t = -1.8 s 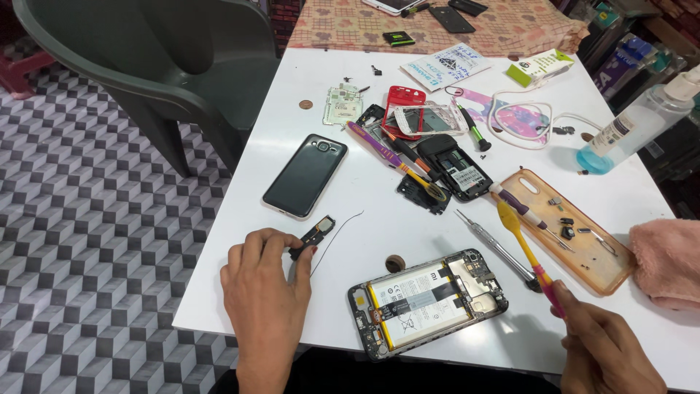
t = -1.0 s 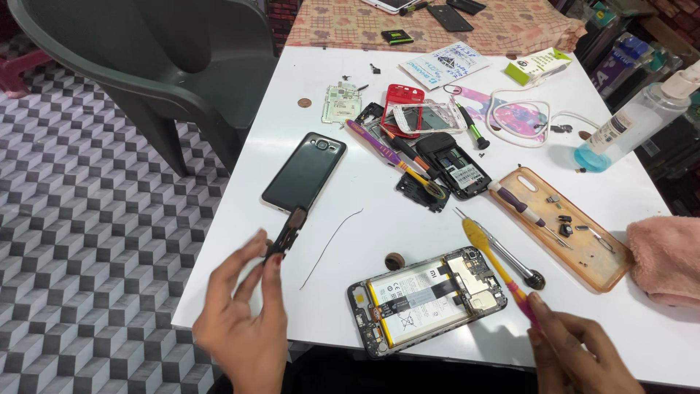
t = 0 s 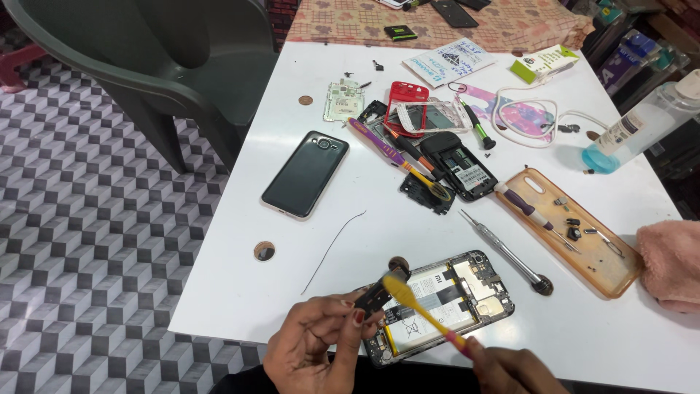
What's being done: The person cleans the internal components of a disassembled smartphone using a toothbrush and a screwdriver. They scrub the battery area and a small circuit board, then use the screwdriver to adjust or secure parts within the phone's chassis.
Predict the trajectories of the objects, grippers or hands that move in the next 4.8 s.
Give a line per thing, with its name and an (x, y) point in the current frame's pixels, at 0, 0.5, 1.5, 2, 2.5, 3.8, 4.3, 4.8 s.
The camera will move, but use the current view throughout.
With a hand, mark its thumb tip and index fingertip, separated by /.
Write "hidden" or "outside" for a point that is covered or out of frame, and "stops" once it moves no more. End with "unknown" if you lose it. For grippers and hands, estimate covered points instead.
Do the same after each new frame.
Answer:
yellow and pink toothbrush: (455, 339) (457, 341) (464, 347) (460, 347) (447, 358) (450, 361) (452, 343) (434, 360)
small black phone speaker module: (374, 297) (372, 294) (375, 297) (380, 311) (369, 304) (382, 303) (374, 294) (378, 290)
left hand: (349, 313)/(345, 305) (345, 312)/(342, 307) (367, 327)/(370, 335) (378, 327)/(346, 307) (375, 326)/(373, 318) (353, 324)/(370, 270) (329, 300)/(375, 274) (294, 289)/(372, 272)
right hand: (470, 367)/(470, 343) (461, 371)/(462, 356) (493, 379)/(486, 339) (475, 377)/(464, 349) (472, 383)/(464, 362) (474, 370)/(475, 358) (471, 373)/(463, 338) (461, 386)/(443, 364)

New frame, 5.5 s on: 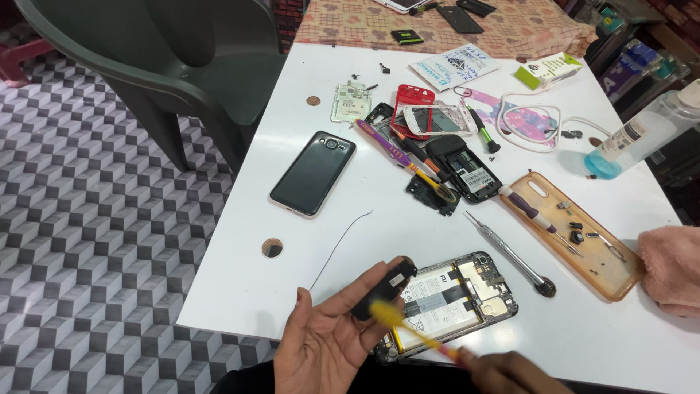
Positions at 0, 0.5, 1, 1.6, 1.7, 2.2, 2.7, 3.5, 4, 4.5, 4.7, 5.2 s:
yellow and pink toothbrush: (448, 351) (440, 365) (454, 344) (464, 347) (469, 340) (474, 326) (454, 365) (456, 353) (464, 338) (461, 359) (458, 373) (457, 373)
small black phone speaker module: (384, 289) (384, 292) (380, 287) (387, 304) (393, 300) (386, 297) (389, 302) (379, 306) (381, 306) (385, 309) (381, 320) (390, 312)
left hand: (302, 284)/(382, 272) (302, 283)/(382, 271) (292, 284)/(371, 261) (361, 312)/(385, 287) (364, 309)/(385, 285) (361, 306)/(375, 267) (377, 323)/(363, 276) (381, 321)/(352, 277) (384, 320)/(361, 276) (381, 318)/(310, 262) (377, 327)/(316, 261) (372, 330)/(388, 310)
right hand: (462, 370)/(458, 357) (460, 380)/(448, 363) (468, 366)/(467, 352) (479, 371)/(479, 342) (485, 366)/(476, 335) (489, 361)/(484, 337) (475, 382)/(471, 368) (473, 356)/(487, 363) (482, 366)/(472, 344) (482, 362)/(485, 368) (479, 367)/(480, 361) (477, 369)/(478, 361)

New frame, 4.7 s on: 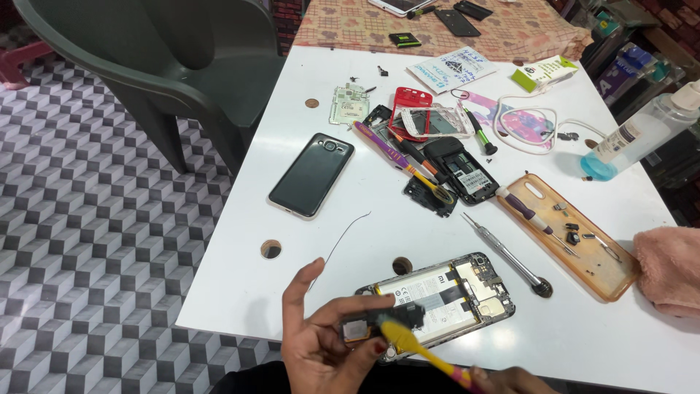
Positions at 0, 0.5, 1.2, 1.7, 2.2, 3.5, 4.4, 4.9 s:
yellow and pink toothbrush: (458, 374) (458, 374) (474, 362) (464, 389) (469, 386) (496, 360) (487, 366) (488, 356)
small black phone speaker module: (383, 321) (391, 312) (398, 319) (384, 336) (389, 334) (407, 332) (394, 328) (381, 313)
left hand: (378, 328)/(317, 262) (373, 330)/(389, 311) (385, 325)/(397, 310) (365, 331)/(389, 329) (366, 331)/(388, 326) (393, 334)/(403, 321) (373, 326)/(387, 312) (364, 311)/(375, 303)
right hand: (479, 368)/(481, 362) (477, 370)/(478, 362) (493, 369)/(498, 369) (496, 381)/(503, 388) (496, 386)/(503, 389) (505, 373)/(497, 351) (502, 377)/(496, 361) (499, 372)/(490, 340)

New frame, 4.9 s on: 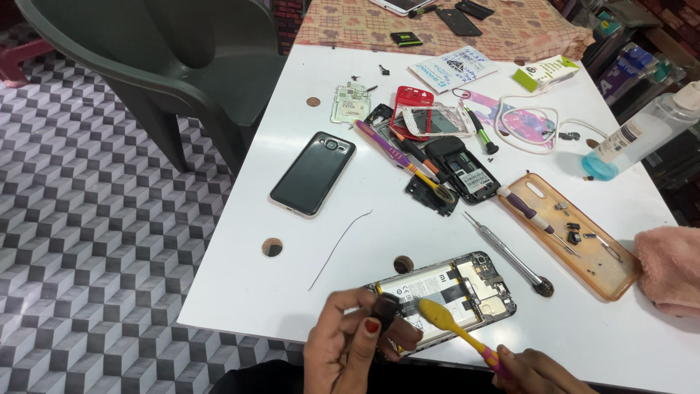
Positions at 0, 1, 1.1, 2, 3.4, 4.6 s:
yellow and pink toothbrush: (489, 355) (484, 365) (487, 371) (476, 365) (553, 319) (568, 286)
small black phone speaker module: (384, 311) (414, 318) (414, 327) (406, 316) (388, 297) (382, 302)
left hand: (367, 309)/(377, 301) (394, 336)/(410, 327) (395, 349)/(413, 333) (390, 343)/(407, 295) (363, 315)/(378, 280) (365, 329)/(373, 320)
right hand: (500, 371)/(492, 339) (505, 375)/(502, 361) (505, 367)/(508, 368) (501, 381)/(483, 359) (568, 346)/(565, 321) (476, 345)/(474, 326)

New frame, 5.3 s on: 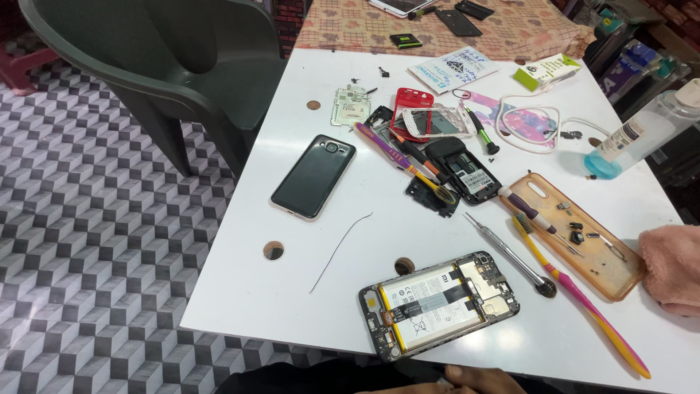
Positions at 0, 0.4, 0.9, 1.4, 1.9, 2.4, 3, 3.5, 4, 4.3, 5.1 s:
small black phone speaker module: (407, 340) (417, 355) (379, 321) (378, 321) (381, 327) (385, 326) (380, 320) (382, 326) (381, 321) (388, 326) (384, 340)
left hand: (409, 356)/(405, 355) (347, 309)/(353, 299) (352, 315)/(368, 292) (355, 315)/(368, 292) (356, 315)/(369, 299) (372, 317)/(371, 298) (345, 314)/(362, 288) (362, 322)/(374, 301) (372, 325)/(373, 300) (376, 334)/(380, 303) (387, 357)/(383, 317)
right hand: (452, 393)/(464, 368) (422, 378)/(425, 364) (398, 369)/(392, 358) (397, 366)/(395, 358) (399, 375)/(395, 368) (399, 366)/(393, 361) (392, 364)/(391, 361) (396, 362)/(391, 355) (386, 362)/(387, 357) (385, 358)/(388, 357) (396, 366)/(399, 350)

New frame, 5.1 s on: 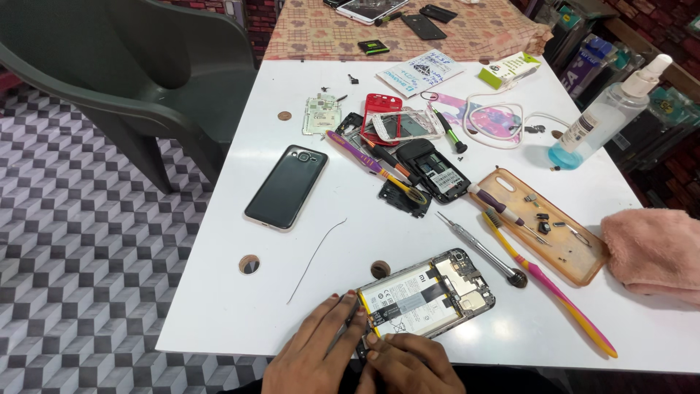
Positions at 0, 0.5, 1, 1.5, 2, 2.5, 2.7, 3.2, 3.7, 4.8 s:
small black phone speaker module: (362, 340) (374, 332) stops
silver precision screwdriver: (481, 248) (485, 256) (528, 278) (688, 358) (680, 331) outside (688, 308) outside (658, 272) (475, 351)
left hand: (366, 357)/(360, 318) (374, 361)/(361, 324) (379, 360)/(356, 327) (370, 370)/(350, 332) (369, 369)/(350, 332) (372, 369)/(351, 329) (374, 368)/(354, 328) (352, 349)/(352, 327) (356, 350)/(358, 333) (392, 363)/(371, 320)
right hand: (376, 365)/(377, 349) (513, 282)/(519, 258) (558, 312)/(571, 282) (614, 323)/(632, 305) (660, 307)/(678, 300) (681, 303)/(684, 303) (683, 304)/(679, 305) (668, 303)/(693, 301) (648, 270)/(692, 271) (522, 324)/(477, 330)

